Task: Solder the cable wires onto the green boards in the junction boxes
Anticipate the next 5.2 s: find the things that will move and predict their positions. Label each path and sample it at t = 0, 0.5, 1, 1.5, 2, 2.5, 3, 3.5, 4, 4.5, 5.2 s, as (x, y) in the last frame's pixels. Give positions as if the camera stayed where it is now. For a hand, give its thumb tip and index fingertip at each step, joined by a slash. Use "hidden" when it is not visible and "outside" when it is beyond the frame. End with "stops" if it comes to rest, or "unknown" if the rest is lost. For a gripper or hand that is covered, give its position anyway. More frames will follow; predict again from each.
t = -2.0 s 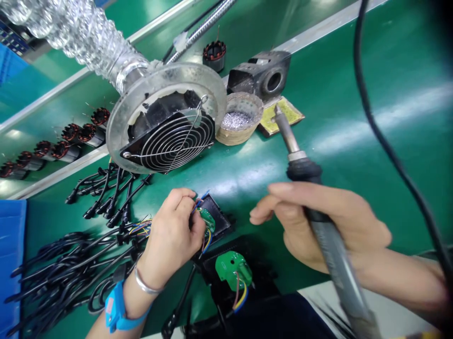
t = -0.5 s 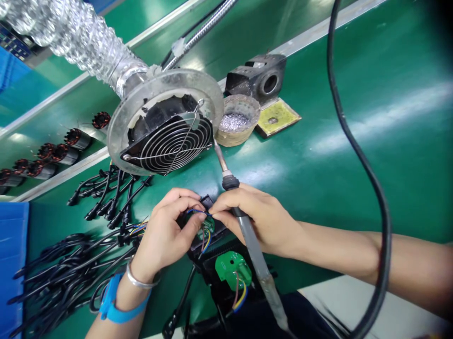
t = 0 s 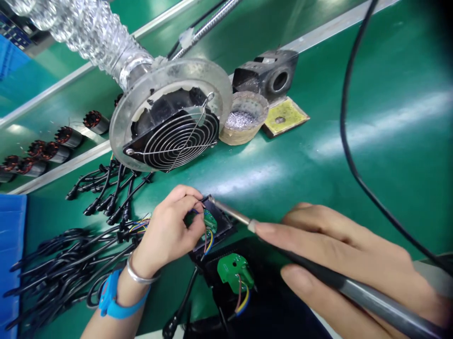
soldering iron: (326, 276) (299, 251) (297, 252) (295, 253) (307, 273) (270, 247) (259, 255) (270, 253) (261, 251) (345, 267) (289, 258)
left hand: (198, 214)/(204, 218) (196, 214)/(203, 217) (196, 214)/(202, 216) (197, 214)/(202, 215) (197, 215)/(202, 217) (197, 215)/(203, 214) (206, 225)/(210, 224) (211, 223)/(217, 220) (209, 222)/(216, 222) (211, 216)/(217, 219) (214, 216)/(217, 220)
right hand: (281, 255)/(256, 230) (260, 239)/(240, 228) (261, 239)/(239, 230) (261, 239)/(239, 230) (275, 252)/(254, 243) (235, 233)/(230, 227) (233, 238)/(223, 234) (231, 229)/(227, 228) (230, 228)/(217, 225) (284, 241)/(275, 218) (254, 234)/(240, 217)

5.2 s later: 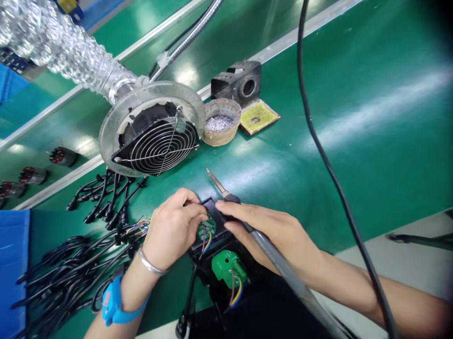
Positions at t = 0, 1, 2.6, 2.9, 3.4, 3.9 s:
soldering iron: (260, 240) (290, 263) (248, 268) (243, 257) (235, 250) (244, 256)
black junction box with green board: (208, 227) (208, 227) (212, 219) (201, 220) (194, 211) (194, 211)
left hand: (203, 212)/(206, 216) (204, 214)/(205, 217) (204, 236)/(202, 221) (179, 318)/(172, 279) (124, 247)/(127, 239) unknown
right hand: (234, 224)/(218, 209) (263, 247)/(239, 238) (216, 263)/(208, 239) (218, 245)/(204, 224) (208, 241)/(200, 222) (216, 243)/(207, 228)

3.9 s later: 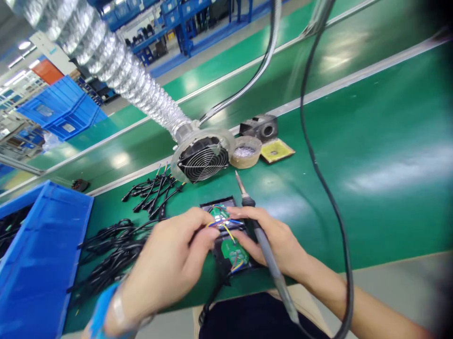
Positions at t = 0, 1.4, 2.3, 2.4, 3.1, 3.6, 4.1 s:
soldering iron: (260, 236) (288, 246) (322, 244) (320, 243) (325, 246) (340, 235) (288, 260)
right hand: (239, 229)/(234, 212) (260, 235)/(252, 230) (289, 247)/(271, 242) (288, 246)/(270, 241) (291, 247)/(273, 245) (307, 233)/(293, 215) (257, 244)/(256, 238)

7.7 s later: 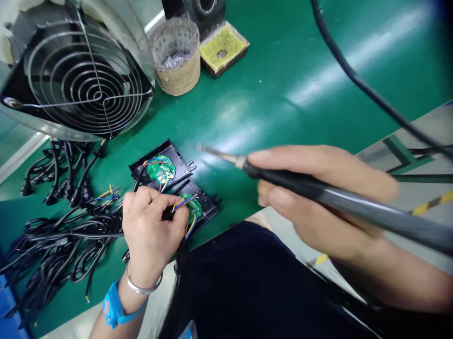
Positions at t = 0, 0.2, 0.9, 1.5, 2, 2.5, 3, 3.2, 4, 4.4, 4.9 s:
soldering iron: (272, 216) (249, 212) (227, 206) (222, 220) (233, 215) (233, 213) (323, 232) (292, 229) (288, 226) (284, 234) (294, 262)
left hand: (178, 200)/(179, 204) (178, 200)/(179, 203) (184, 202)/(189, 196) (184, 208)/(190, 207) (181, 206)/(188, 200) (183, 205)/(189, 206) (180, 201)/(187, 200) stops

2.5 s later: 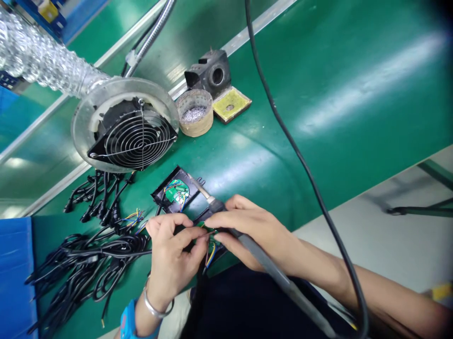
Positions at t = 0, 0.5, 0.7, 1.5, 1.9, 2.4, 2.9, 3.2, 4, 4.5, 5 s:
soldering iron: (248, 243) (320, 267) (296, 263) (292, 258) (288, 264) (301, 293) (266, 249) (241, 247) (327, 283) (302, 266) (301, 269)
right hand: (220, 229)/(207, 228) (287, 257)/(255, 241) (265, 254)/(238, 244) (262, 249)/(235, 241) (264, 255)/(237, 247) (273, 271)/(250, 265) (233, 227)/(222, 219) (218, 226)/(202, 225) (275, 260)/(244, 241) (270, 256)/(243, 247) (270, 257)/(243, 246)

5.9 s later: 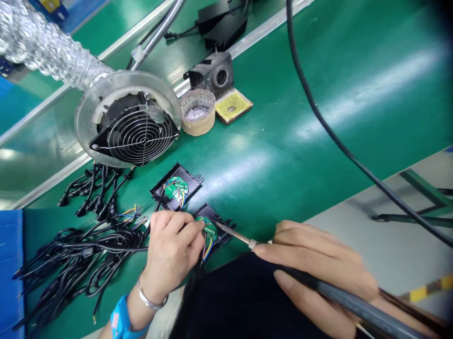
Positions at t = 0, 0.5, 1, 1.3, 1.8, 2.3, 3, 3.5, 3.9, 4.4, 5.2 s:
soldering iron: (315, 283) (298, 121) (265, 73) (251, 84) (249, 90) stops
black junction box with green board: (209, 232) (209, 232) (209, 232) (209, 232) (209, 232) (209, 232) (202, 239) (208, 233) (206, 233) (197, 234) (196, 228)
bundled black power cable: (105, 268) (105, 268) (105, 268) (105, 268) (105, 268) (108, 268) (336, 185) (327, 195) (309, 168) (312, 170) (319, 169)
left hand: (200, 226)/(205, 227) (195, 227)/(204, 229) (196, 232)/(203, 229) (166, 263)/(173, 255) (196, 275)/(204, 265) (183, 280)/(195, 276) (173, 276)/(189, 260) (212, 252)/(206, 223) (211, 251)/(214, 232) (202, 256)/(211, 237) (199, 253)/(210, 223)
right hand: (280, 265)/(257, 253) (249, 127)/(243, 100) (231, 82)/(234, 68) (212, 92)/(219, 81) (224, 145)/(229, 120) (119, 264)/(120, 259) (277, 215)/(293, 233) (231, 233)/(227, 236) (235, 221)/(231, 230) (224, 220)/(220, 221) (225, 217)/(225, 228)

